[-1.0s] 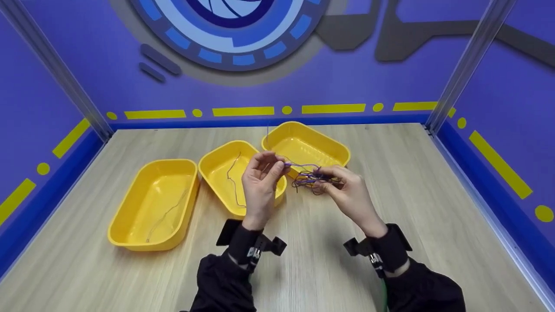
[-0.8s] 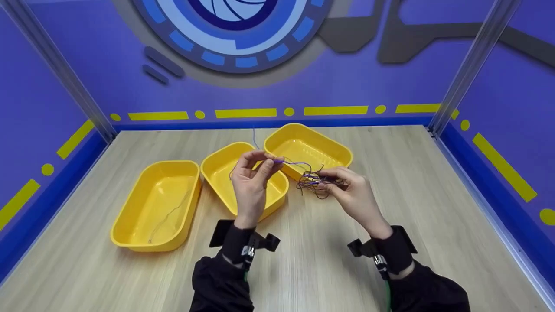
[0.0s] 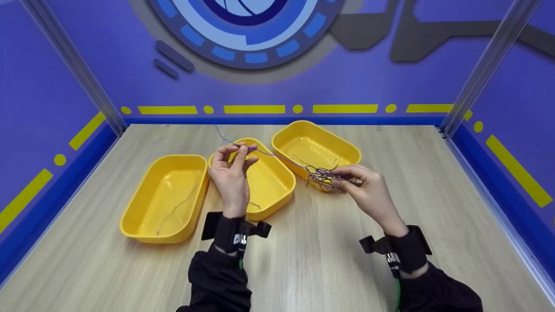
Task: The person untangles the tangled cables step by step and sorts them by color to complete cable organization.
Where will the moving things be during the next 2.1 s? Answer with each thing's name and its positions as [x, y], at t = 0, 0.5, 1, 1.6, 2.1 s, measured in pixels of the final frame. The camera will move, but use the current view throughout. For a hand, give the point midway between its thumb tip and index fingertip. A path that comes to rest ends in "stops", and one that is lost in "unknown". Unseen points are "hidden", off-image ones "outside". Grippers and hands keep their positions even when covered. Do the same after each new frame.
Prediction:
tangled bundle of dark cables: [324, 178] [335, 172] [342, 167] [349, 163] [348, 165]
thin purple cable: [258, 150] [249, 148] [259, 144] [274, 150] [283, 183]
left hand: [245, 152] [219, 152] [235, 151] [265, 154] [284, 162]
right hand: [336, 180] [347, 177] [350, 170] [356, 167] [355, 167]

